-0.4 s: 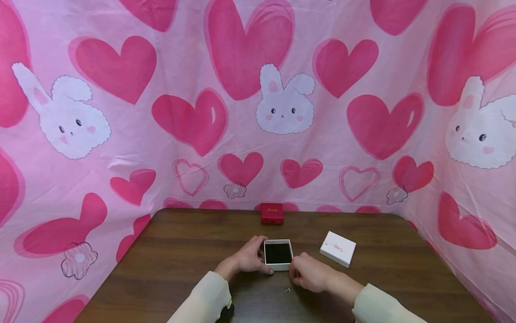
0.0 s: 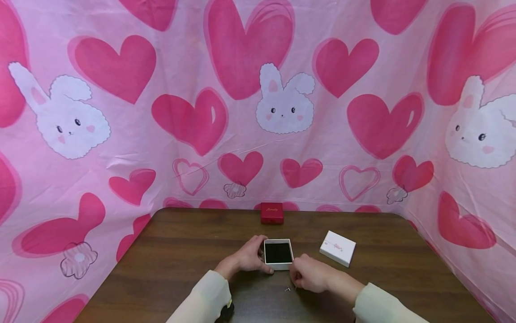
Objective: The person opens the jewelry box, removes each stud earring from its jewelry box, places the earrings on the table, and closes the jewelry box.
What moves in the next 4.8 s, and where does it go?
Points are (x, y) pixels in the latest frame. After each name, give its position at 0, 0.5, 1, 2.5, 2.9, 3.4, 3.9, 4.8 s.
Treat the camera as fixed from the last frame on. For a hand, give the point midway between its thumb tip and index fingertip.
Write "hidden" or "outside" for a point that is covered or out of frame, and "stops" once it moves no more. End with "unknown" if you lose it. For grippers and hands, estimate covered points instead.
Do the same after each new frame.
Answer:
right hand: (296, 288) (296, 290) (297, 291) (295, 260) (298, 250) (301, 247) (306, 246) (318, 245)

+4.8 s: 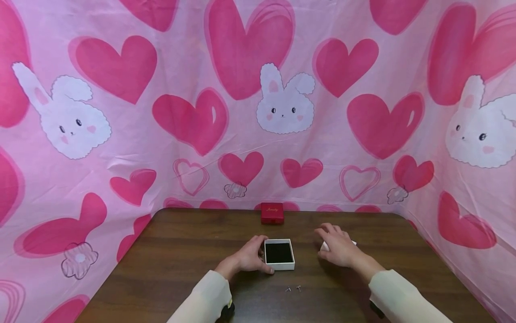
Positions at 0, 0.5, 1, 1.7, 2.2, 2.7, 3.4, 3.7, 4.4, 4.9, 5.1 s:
white jewelry box lid with red lettering: (336, 246) (336, 246) (329, 247) (329, 247) (328, 247) (326, 248) (322, 248) (319, 249) (316, 250) stops
right hand: (318, 245) (322, 245) (326, 247) (328, 248) (328, 248) (326, 248) (321, 251) (319, 252) (317, 254) (314, 253) (313, 252)

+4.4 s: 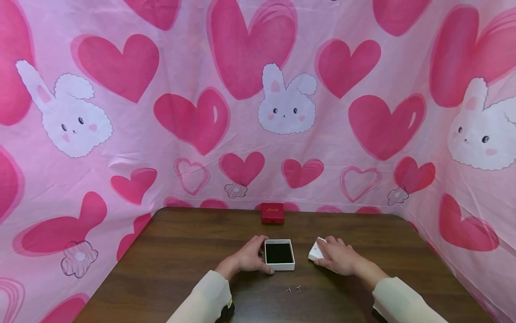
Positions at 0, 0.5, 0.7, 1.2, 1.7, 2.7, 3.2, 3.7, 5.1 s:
white jewelry box lid with red lettering: (318, 250) (316, 251) (315, 250) (311, 248) (309, 248) (305, 247) (300, 248) (297, 250) (293, 252)
right hand: (317, 255) (315, 254) (313, 252) (309, 252) (306, 251) (301, 250) (297, 250) (295, 252) (290, 254)

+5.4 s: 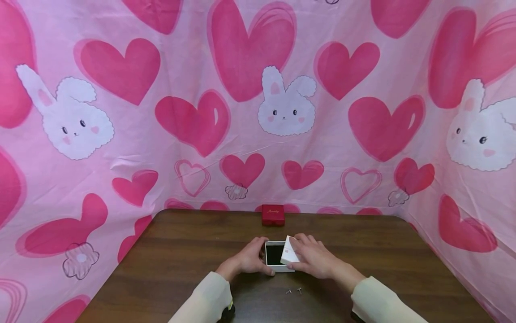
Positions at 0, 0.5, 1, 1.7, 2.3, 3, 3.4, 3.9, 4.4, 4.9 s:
white jewelry box base with black lining: (277, 257) (276, 257) (275, 257) (274, 258) (273, 257) (271, 259) (271, 263) (277, 269) stops
white jewelry box lid with red lettering: (291, 252) (289, 252) (288, 252) (286, 251) (284, 251) (281, 250) (279, 250) (277, 251) stops
right hand: (289, 255) (287, 254) (285, 254) (283, 254) (281, 253) (278, 253) (276, 254) (274, 254) stops

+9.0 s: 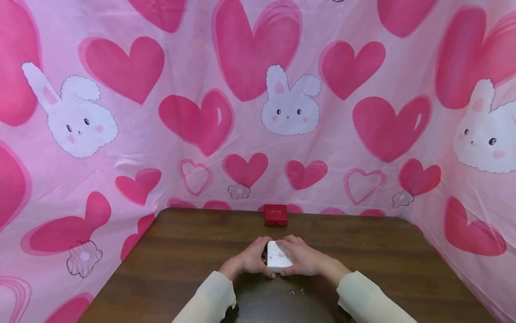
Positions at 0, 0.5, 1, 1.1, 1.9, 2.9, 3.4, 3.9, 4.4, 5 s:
white jewelry box base with black lining: (278, 270) (278, 271) (278, 270) (279, 270) (283, 266) (309, 259) (322, 253) (333, 246) stops
white jewelry box lid with red lettering: (279, 256) (279, 255) (280, 255) (280, 255) (286, 251) (313, 246) (327, 242) (339, 236) stops
left hand: (275, 262) (275, 262) (275, 260) (275, 260) (276, 261) (280, 261) (282, 248) (281, 234) (281, 227) (282, 221)
right hand: (277, 260) (279, 261) (280, 261) (281, 260) (287, 256) (314, 251) (329, 247) (342, 243) (344, 245) (348, 247)

